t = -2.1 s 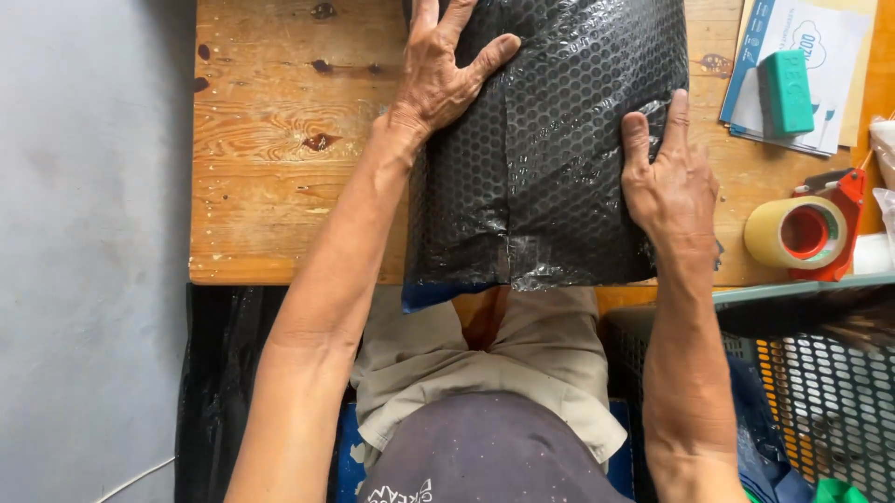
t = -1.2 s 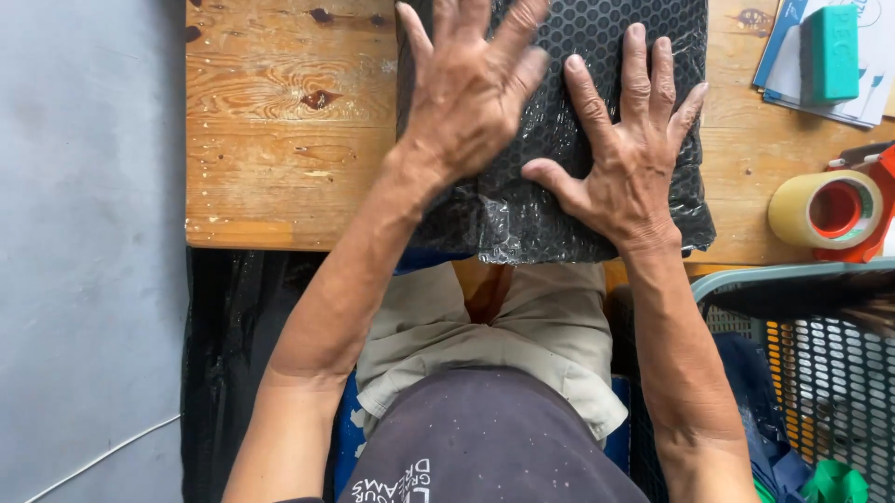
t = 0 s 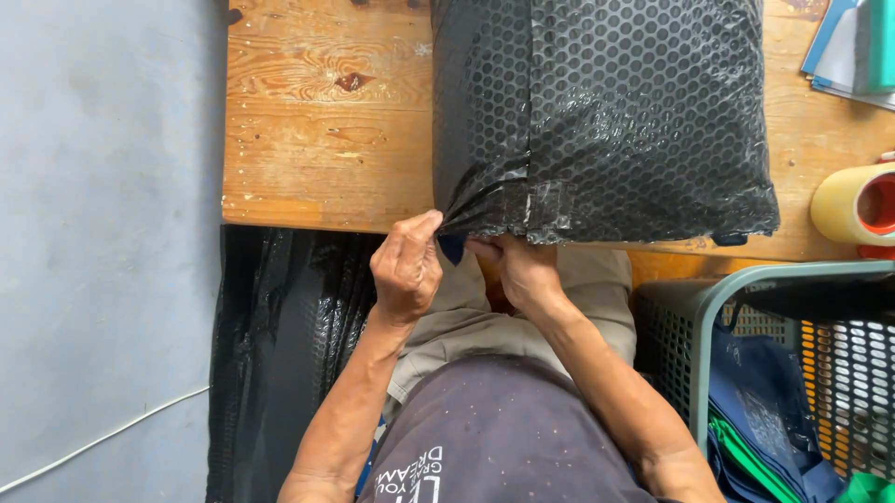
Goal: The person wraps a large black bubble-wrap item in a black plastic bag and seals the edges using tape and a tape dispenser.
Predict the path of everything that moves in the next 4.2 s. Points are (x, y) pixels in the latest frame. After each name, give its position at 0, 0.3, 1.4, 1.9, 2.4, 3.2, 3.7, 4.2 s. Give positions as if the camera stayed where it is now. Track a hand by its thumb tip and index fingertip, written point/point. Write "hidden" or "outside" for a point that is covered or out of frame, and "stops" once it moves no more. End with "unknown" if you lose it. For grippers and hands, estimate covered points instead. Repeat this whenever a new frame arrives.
black bubble-wrap package: (598, 87) (582, 81) (582, 85) (593, 43) (645, 71) (656, 100) (661, 96) (621, 85)
left hand: (433, 226)/(444, 217) (413, 230)/(423, 225) (755, 176)/(766, 175) (725, 179)/(727, 188) (565, 159)/(568, 156) (596, 166)/(647, 158) (558, 226)/(495, 99) (507, 208)/(476, 112)
right hand: (495, 219)/(487, 224) (484, 210)/(475, 213) (636, 190)/(635, 191) (640, 160)/(643, 151) (610, 191)/(601, 208) (600, 238)/(592, 242) (803, 210)/(855, 156) (676, 183)/(770, 115)

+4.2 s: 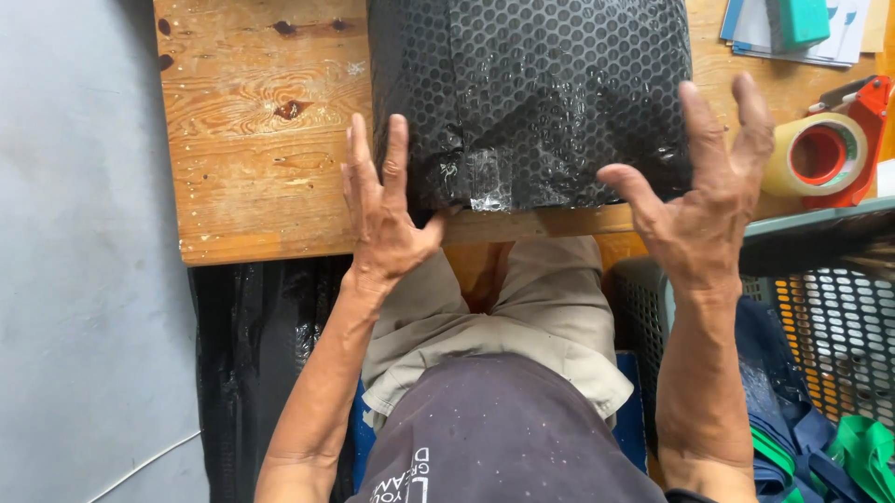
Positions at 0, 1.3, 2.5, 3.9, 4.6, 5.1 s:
black bubble-wrap package: (531, 77) (537, 66) (537, 111) stops
red tape dispenser with tape roll: (824, 151) (815, 150) (557, 308) (548, 313) (543, 314) (533, 304)
left hand: (452, 211)/(399, 123) (511, 190)/(530, 176) (512, 278)/(506, 259) (441, 268)/(434, 245) (439, 266)/(435, 247) (487, 293)/(494, 267)
right hand: (601, 164)/(673, 87) (834, 159)/(861, 146) (587, 310)/(554, 286) (577, 322)/(535, 299) (566, 322)/(527, 300) (546, 311)/(512, 287)

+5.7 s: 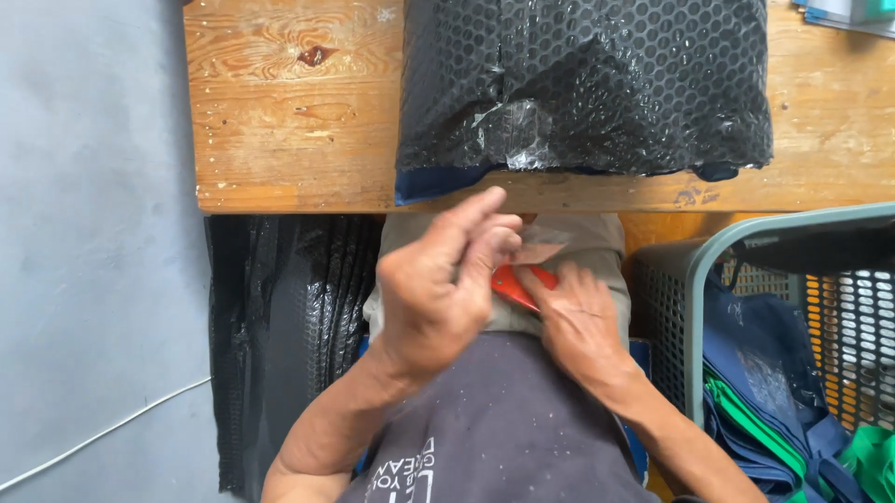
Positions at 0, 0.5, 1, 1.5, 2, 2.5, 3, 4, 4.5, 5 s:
red tape dispenser with tape roll: (529, 285) outside (837, 124) stops
strip of clear tape: (529, 250) (510, 264) (537, 254) (539, 272) (581, 314) outside (686, 30) (642, 127) (620, 69) (565, 197)
left hand: (506, 245)/(498, 202) (478, 251)/(476, 217) (480, 229)/(502, 216) (496, 240)/(518, 230) (508, 243)/(499, 233) (524, 177)/(522, 171) (522, 168)/(499, 165) (543, 165)/(534, 172) (551, 121)/(525, 117) (557, 122)/(534, 155)
right hand: (536, 303)/(527, 277) (891, 163)/outside (713, 203)/(846, 150) (565, 278)/(553, 279) (609, 314)/(601, 308) (832, 211)/(714, 96) (669, 45)/(564, 10) (622, 122)/(544, 55) (616, 120)/(609, 83) (569, 208)/(573, 191)

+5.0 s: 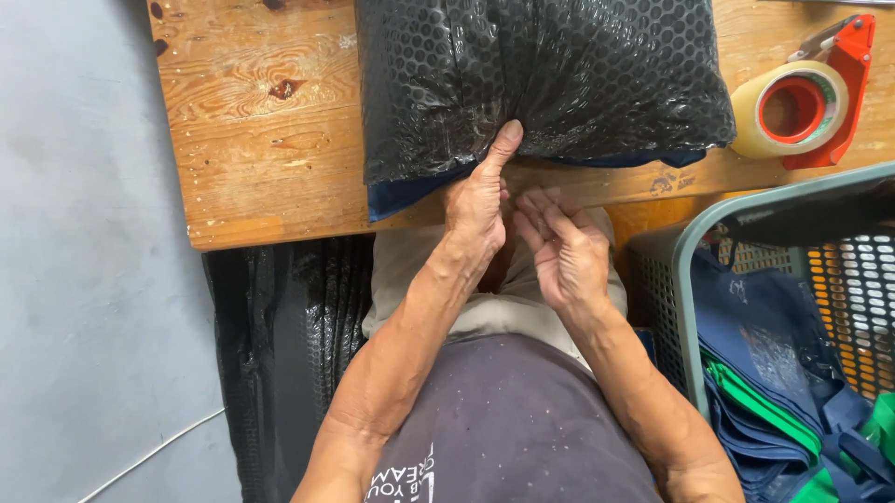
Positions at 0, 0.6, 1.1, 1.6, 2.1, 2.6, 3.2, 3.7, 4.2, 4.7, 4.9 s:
strip of clear tape: (540, 200) (530, 177) (526, 183) (529, 179) (539, 174) hidden hidden hidden hidden (536, 154) (533, 162)
left hand: (519, 129)/(504, 161) (524, 133)/(507, 171) (534, 123)/(513, 154) (530, 131)/(522, 155) (527, 135)/(525, 150) (520, 125)/(520, 135) (531, 133)/(516, 126) (557, 143)/(542, 138) (548, 136)/(539, 134) (524, 141)/(530, 139) (529, 186)/(521, 201)
right hand: (545, 210)/(547, 193) (534, 166)/(541, 154) (536, 165)/(540, 153) (543, 203)/(543, 181) (557, 172)/(551, 165) (539, 185)/(534, 188) (532, 174)/(535, 167) (540, 175)/(542, 172) (541, 171)/(545, 166) (546, 152)/(549, 147) (549, 151)/(554, 147)

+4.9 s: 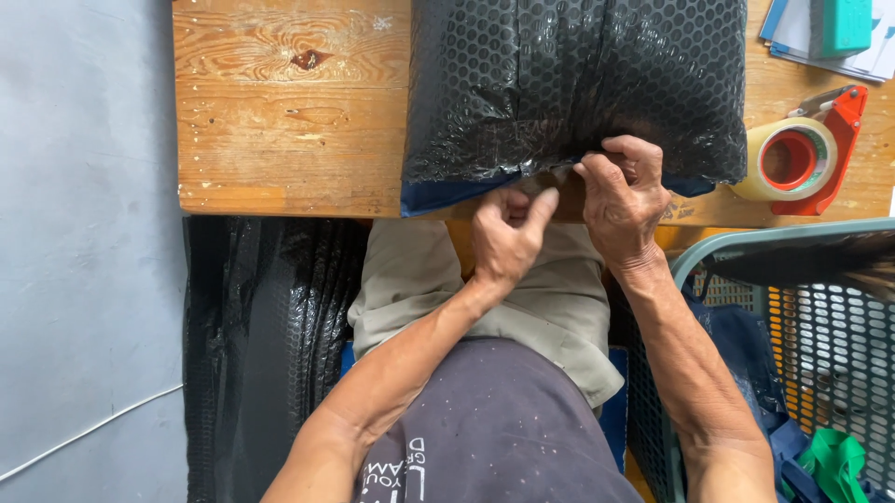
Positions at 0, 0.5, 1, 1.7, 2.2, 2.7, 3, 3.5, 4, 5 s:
strip of clear tape: (562, 169) (566, 165) (570, 160) hidden hidden (570, 151) (563, 150) (565, 151) (537, 159) (565, 152)
left hand: (555, 192)/(542, 206) (561, 178)/(551, 156) (563, 157)/(548, 164) (564, 155)/(550, 163) (563, 151)/(543, 162) (553, 138)/(533, 143) (547, 136)/(534, 137) (547, 133)/(534, 138) (550, 175)/(542, 162) (559, 146)/(542, 134)
right hand: (579, 161)/(584, 158) (579, 162)/(581, 158) (589, 154)/(591, 145) (551, 184)/(598, 160) (574, 143)/(593, 159) (580, 130)/(655, 93) (565, 137)/(646, 58) (573, 137)/(653, 55) (545, 141)/(679, 39) (574, 156)/(630, 3)

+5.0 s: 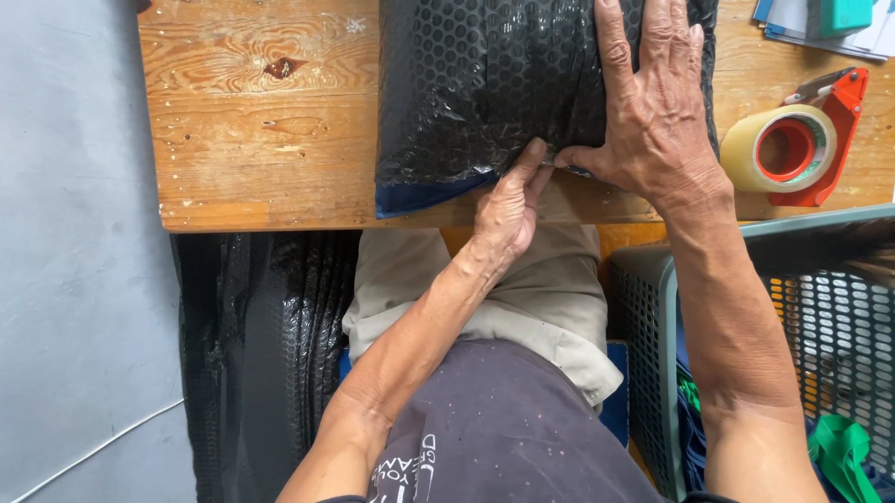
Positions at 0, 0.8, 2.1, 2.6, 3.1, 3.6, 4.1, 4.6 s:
black bubble-wrap package: (545, 75) (543, 73) (555, 73) (553, 69) (545, 63) (524, 72) (521, 69) (474, 43)
left hand: (544, 148)/(526, 134) (514, 147)/(523, 138) (401, 186)/(313, 179) unknown
right hand: (559, 160)/outside (508, 135)/(597, 9) (593, 225)/(553, 195) (659, 187)/(556, 129) (621, 163)/(575, 102) (597, 191)/(530, 128) (627, 216)/(724, 163) (588, 194)/(617, 156)

